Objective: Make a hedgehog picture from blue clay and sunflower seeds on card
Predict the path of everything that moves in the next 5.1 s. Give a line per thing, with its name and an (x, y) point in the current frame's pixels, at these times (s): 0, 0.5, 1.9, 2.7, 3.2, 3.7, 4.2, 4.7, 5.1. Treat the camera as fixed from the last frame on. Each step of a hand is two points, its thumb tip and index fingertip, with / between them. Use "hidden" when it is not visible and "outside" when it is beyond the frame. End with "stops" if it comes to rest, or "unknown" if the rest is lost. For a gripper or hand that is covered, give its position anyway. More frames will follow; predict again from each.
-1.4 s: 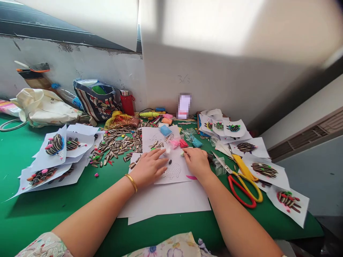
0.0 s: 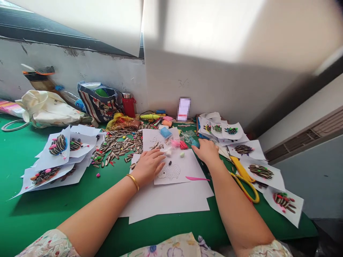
small plastic bag of blue clay: (194, 143) (196, 140) (184, 149) (176, 156) (173, 158) (173, 156) (175, 159) stops
left hand: (164, 163)/(167, 158) (165, 167)/(168, 163) (165, 141)/(165, 137) (172, 160)/(169, 155) (167, 162)/(164, 157) (167, 160)/(168, 154) (171, 160)/(172, 158) (171, 162)/(172, 159) (171, 164)/(172, 160)
right hand: (193, 146)/(198, 142) (198, 145)/(199, 138) (184, 154)/(182, 146) (172, 163)/(171, 157) (172, 164)/(170, 157) (173, 162)/(171, 156) (172, 162)/(170, 159) (171, 166)/(169, 159) (172, 166)/(169, 161)

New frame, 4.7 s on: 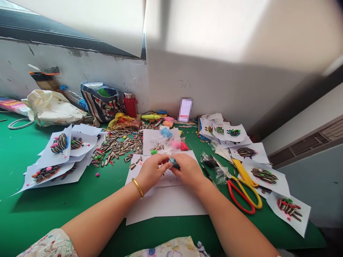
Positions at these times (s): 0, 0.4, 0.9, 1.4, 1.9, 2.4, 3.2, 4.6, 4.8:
right hand: (170, 167)/(169, 159) (171, 167)/(169, 162) (174, 166)/(170, 165) (173, 167)/(171, 165) (174, 165)/(169, 161) (174, 170)/(168, 161) (171, 170)/(168, 164) (174, 168)/(171, 167) (176, 164)/(173, 160)

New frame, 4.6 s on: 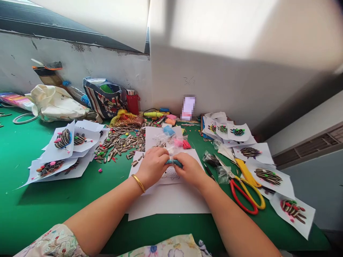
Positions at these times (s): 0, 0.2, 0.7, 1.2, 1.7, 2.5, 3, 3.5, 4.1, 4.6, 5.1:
small plastic bag of blue clay: (175, 162) (177, 158) (177, 163) (178, 162) (180, 159) (175, 159) (196, 147) (199, 146) (203, 146) stops
small lump of blue clay: hidden hidden (168, 162) (166, 158) (160, 152) (164, 157) (159, 150) (168, 153) (172, 156) (171, 154) (173, 158)
left hand: (172, 163)/(169, 163) (172, 160)/(169, 161) (173, 163)/(173, 161) (173, 161)/(172, 160) (169, 153)/(166, 153) (170, 158)/(169, 156) (166, 151)/(166, 149) (168, 151)/(168, 151) (174, 159)/(172, 154) (172, 157)/(170, 153) (173, 162)/(173, 158)
right hand: (176, 165)/(173, 165) (178, 162)/(175, 158) (173, 166)/(170, 163) (172, 166)/(170, 161) (175, 161)/(176, 167) (176, 163)/(178, 168) (196, 151)/(194, 145) (192, 149)/(190, 141) (175, 157)/(173, 158) (170, 161)/(169, 156) (176, 160)/(170, 164)

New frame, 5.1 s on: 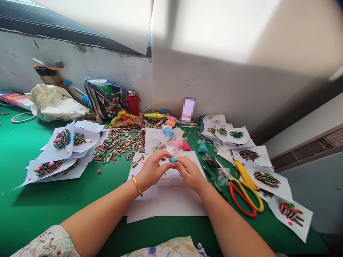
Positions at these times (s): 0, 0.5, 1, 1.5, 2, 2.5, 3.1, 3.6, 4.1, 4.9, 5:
left hand: (174, 163)/(174, 159) (176, 164)/(175, 153) (174, 164)/(176, 159) (175, 164)/(176, 160) (174, 162)/(175, 158) (172, 161)/(175, 159) (174, 162)/(177, 160) (176, 162)/(175, 163) (176, 162)/(177, 166) (174, 158)/(180, 163) (176, 160)/(180, 163)
right hand: (176, 162)/(170, 166) (175, 162)/(174, 161) (174, 163)/(171, 157) (176, 161)/(168, 157) (176, 162)/(168, 163) (177, 161)/(173, 162) (175, 164)/(169, 167) (175, 164)/(168, 168) (174, 163)/(168, 167) (177, 161)/(169, 165) (174, 162)/(168, 164)

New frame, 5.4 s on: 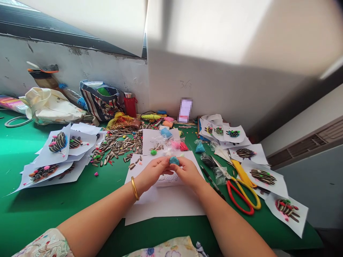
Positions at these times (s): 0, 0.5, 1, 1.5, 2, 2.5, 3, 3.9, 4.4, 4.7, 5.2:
small lump of blue clay: (174, 161) (174, 163) (169, 163) (172, 165) (173, 163) (174, 159) (172, 159) (171, 162) (165, 157) (161, 155) (162, 155)
left hand: (171, 158)/(177, 162) (173, 164)/(173, 152) (175, 162)/(174, 164) (170, 156)/(176, 164) (170, 156)/(176, 163) (171, 161)/(171, 147) (170, 161)/(171, 156) (170, 161)/(170, 163) (166, 155)/(166, 150) (163, 153)/(162, 152) (164, 154)/(163, 154)
right hand: (170, 165)/(167, 163) (170, 165)/(171, 164) (174, 163)/(171, 155) (174, 160)/(168, 160) (170, 167)/(168, 163) (172, 162)/(171, 161) (173, 162)/(170, 162) (170, 166)/(169, 164) (194, 181)/(191, 178) (199, 179)/(196, 178) (182, 164)/(178, 165)

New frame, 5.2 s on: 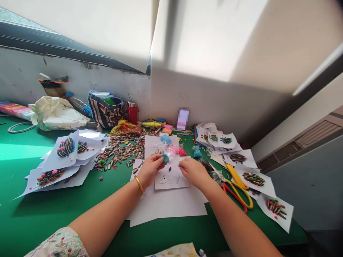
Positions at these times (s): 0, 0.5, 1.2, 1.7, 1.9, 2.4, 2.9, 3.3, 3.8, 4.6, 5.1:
small lump of blue clay: (165, 158) (165, 159) (171, 163) (171, 164) (172, 164) (174, 169) stops
dark sunflower seed: (170, 169) (181, 161) hidden hidden hidden hidden hidden hidden hidden hidden hidden
left hand: (167, 158)/(165, 158) (167, 158)/(165, 158) (173, 162)/(172, 162) (172, 163)/(173, 163) (174, 165)/(174, 157) (174, 168)/(176, 166) (175, 168)/(176, 163) (174, 165)/(175, 161) (176, 167)/(176, 164) (177, 169)/(176, 162) (176, 166)/(174, 168)
right hand: (182, 167)/(179, 168) (182, 162)/(180, 162) (173, 169)/(171, 166) (169, 168)/(166, 164) (171, 167)/(169, 170) (172, 171)/(172, 175) (173, 170)/(172, 174) (172, 169)/(171, 173) (172, 170)/(173, 174) stops

